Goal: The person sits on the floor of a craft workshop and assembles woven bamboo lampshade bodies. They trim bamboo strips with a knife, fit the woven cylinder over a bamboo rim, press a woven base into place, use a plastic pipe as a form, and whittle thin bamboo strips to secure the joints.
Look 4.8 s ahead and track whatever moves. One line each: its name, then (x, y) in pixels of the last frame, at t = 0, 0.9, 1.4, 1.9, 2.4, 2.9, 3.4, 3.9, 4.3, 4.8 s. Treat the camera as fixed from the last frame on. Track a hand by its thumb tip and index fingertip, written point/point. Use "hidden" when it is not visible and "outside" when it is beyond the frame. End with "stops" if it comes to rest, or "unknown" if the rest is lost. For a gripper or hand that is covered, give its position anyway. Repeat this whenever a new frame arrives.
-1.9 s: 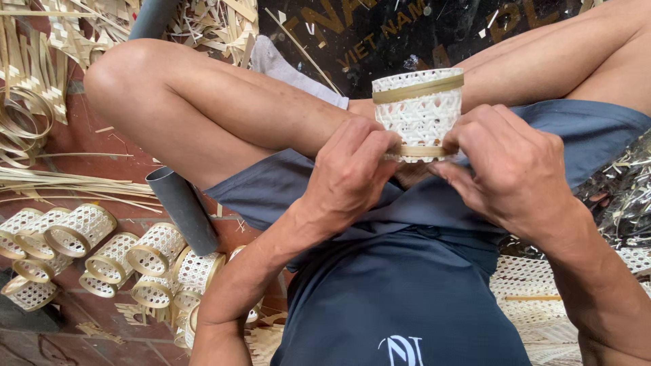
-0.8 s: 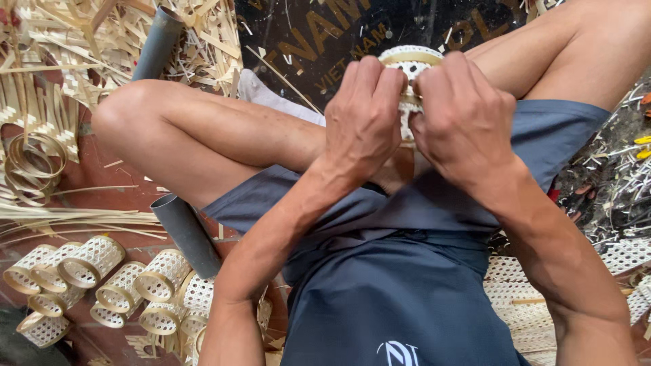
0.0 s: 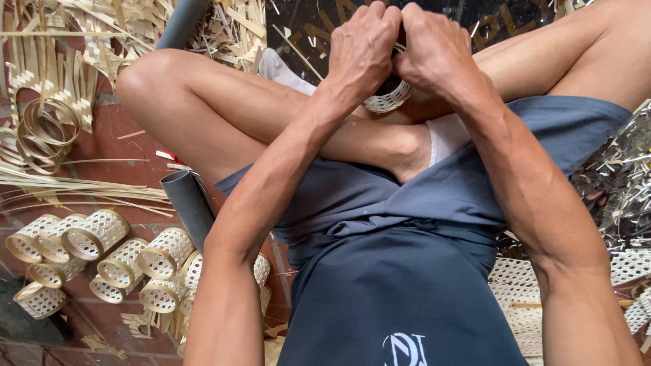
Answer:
white woven bamboo cylinder: (390, 81) (404, 79) (408, 77) (416, 84) (413, 88) (408, 75) (411, 55) (413, 29) (406, 40) (410, 54)
left hand: (394, 26)/(399, 14) (419, 48)/(417, 23) (411, 26)/(404, 46) (419, 33)/(418, 37) (399, 52)/(403, 39) (369, 96)/(370, 57) (381, 48)/(380, 35) (374, 79)/(357, 34) (376, 84)/(362, 34) (383, 81)/(376, 46)
right hand: (387, 39)/(393, 17) (406, 67)/(428, 55) (424, 75)/(437, 67) (418, 79)/(441, 69) (420, 102)/(430, 87) (428, 96)/(441, 85) (442, 46)/(444, 53) (420, 82)/(464, 28) (417, 80)/(449, 32) (400, 98)/(396, 87)

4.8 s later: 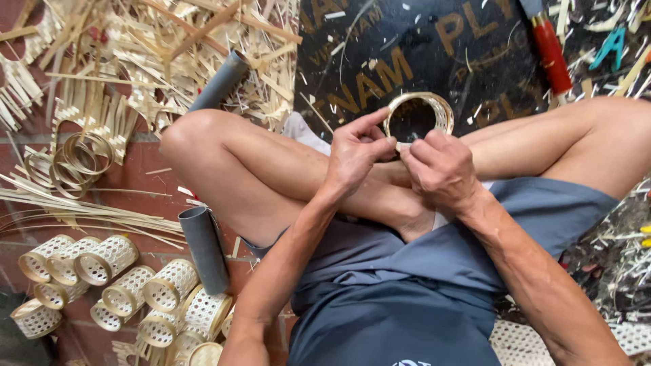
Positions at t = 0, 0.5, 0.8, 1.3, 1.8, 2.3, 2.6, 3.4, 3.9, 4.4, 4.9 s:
white woven bamboo cylinder: (419, 121) (404, 134) (405, 132) (405, 131) (405, 122) (395, 122) (394, 121) (399, 115) (398, 116) (398, 114) (403, 119)
round woven bamboo base: hidden hidden hidden hidden (500, 2) (398, 119) (397, 121) (399, 114) (398, 115) (398, 114) (403, 120)
left hand: (392, 140)/(388, 109) (378, 125)/(388, 103) (383, 125)/(391, 107) (391, 120)/(390, 107) (384, 104)/(381, 92) (366, 111)/(368, 96) (367, 112)/(369, 97) (384, 134)/(374, 83) (386, 127)/(376, 82) (392, 115)/(381, 73) (402, 96)/(400, 67)
right hand: (408, 160)/(405, 150) (425, 117)/(435, 96) (424, 113)/(434, 119) unknown

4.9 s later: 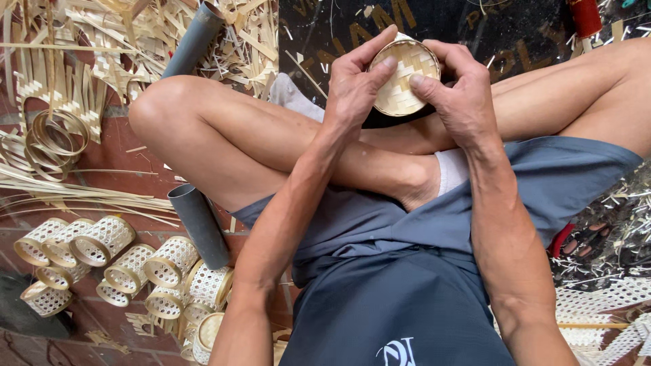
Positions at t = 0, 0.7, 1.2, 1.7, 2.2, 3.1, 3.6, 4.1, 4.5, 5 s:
white woven bamboo cylinder: (404, 76) (396, 70) (397, 68) (408, 59) (406, 62) (402, 70) (397, 77) (404, 79) (409, 74) (407, 80)
round woven bamboo base: (404, 78) (396, 69) (397, 67) (408, 59) (407, 69) (402, 70) (398, 77) (404, 81) (409, 74) (409, 78)
left hand: (403, 50)/(400, 13) (393, 76)/(372, 21) (390, 87)/(371, 22) (386, 84)/(374, 24) (377, 79)/(378, 29) (367, 67)/(365, 50) (391, 36)/(387, 23) (400, 36)/(401, 13) (383, 67)/(381, 48) (353, 57)/(362, 50)
right hand: (399, 70)/(413, 27) (377, 72)/(410, 5) (387, 65)/(415, 7) (400, 62)/outside (424, 46)/(433, 13) (429, 74)/(436, 63) (423, 69)/(429, 66) (426, 29)/(424, 29) (427, 38)/(430, 24) (449, 55)/(446, 47)

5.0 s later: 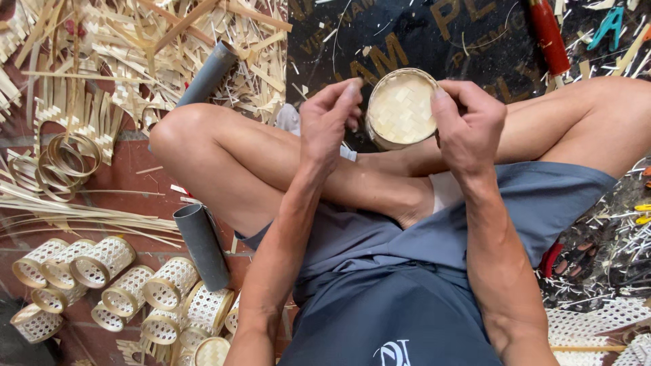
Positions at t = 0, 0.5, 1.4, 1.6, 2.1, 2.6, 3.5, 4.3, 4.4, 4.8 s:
white woven bamboo cylinder: (402, 110) (350, 156) (351, 197) (348, 210) (399, 230) (411, 159) (409, 84) (419, 71) (415, 68) (412, 96)
round woven bamboo base: (404, 108) (365, 159) (369, 202) (378, 214) (406, 203) (442, 188) (409, 84) (424, 92) (421, 92) (408, 92)
left hand: (352, 89)/(360, 83) (299, 167)/(327, 134) (295, 209)/(330, 158) (301, 231)/(335, 169) (363, 288)/(369, 255) (358, 179)/(361, 123) (392, 99)/(370, 65) (392, 92)/(394, 74) (399, 116)/(400, 100) (405, 145)/(410, 136)
right hand: (439, 89)/(436, 82) (397, 159)/(405, 118) (388, 166)/(389, 144) (392, 174)/(393, 156) (466, 208)/(453, 200) (487, 152)/(477, 138) (439, 65)/(441, 60) (438, 90)/(444, 86) (437, 104)/(448, 93) (435, 119)/(451, 106)

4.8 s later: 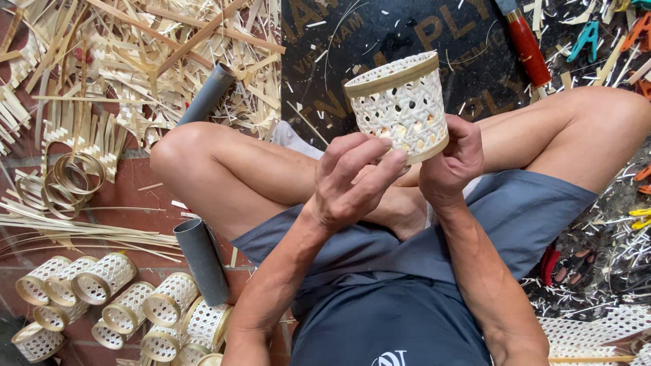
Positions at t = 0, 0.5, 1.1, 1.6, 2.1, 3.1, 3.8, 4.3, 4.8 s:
white woven bamboo cylinder: (399, 110) (385, 107) (392, 108) (397, 114) (390, 101) stops
pale flat bamboo strip: hidden hidden hidden hidden outside (313, 63) (329, 77) (352, 88) (241, 36)
left hand: (394, 157)/(398, 147) (374, 75)/(377, 75) (375, 89)/(373, 75) (382, 97)/(378, 81) (335, 97)/(328, 82) (333, 76)/(341, 63) (324, 72)/(329, 66) (345, 86)/(353, 82) (297, 50)/(298, 42)
right hand: (425, 131)/(440, 118) (412, 100)/(412, 105) (412, 92)/(419, 93) (422, 83)/(425, 86) outside (411, 120)/(399, 116) (407, 123)/(403, 115) unknown

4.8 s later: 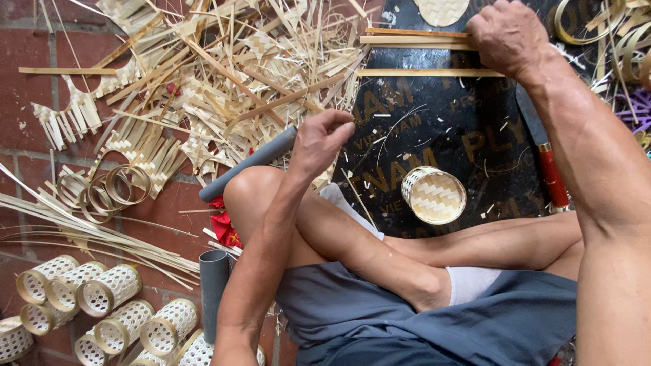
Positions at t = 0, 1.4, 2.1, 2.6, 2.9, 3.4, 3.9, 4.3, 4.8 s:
red-handled knife: (543, 145) (583, 226) (336, 329) (240, 251) (276, 286) (247, 206) (262, 270) (228, 284) (230, 299)
pale flat bamboo strip: (313, 107) (325, 114) stops
orange-brown bamboo strip: hidden (372, 195) (393, 189) (342, 222) (343, 189) (322, 214) (335, 218) (211, 311) (361, 191)
left hand: (356, 127)/(357, 120) (376, 173)/(388, 146) (337, 274)/(351, 290) (316, 295)/(331, 306) (311, 276)/(326, 288) (310, 284)/(325, 286) (315, 296)/(327, 295) (273, 274)/(268, 263) (313, 267)/(332, 270)

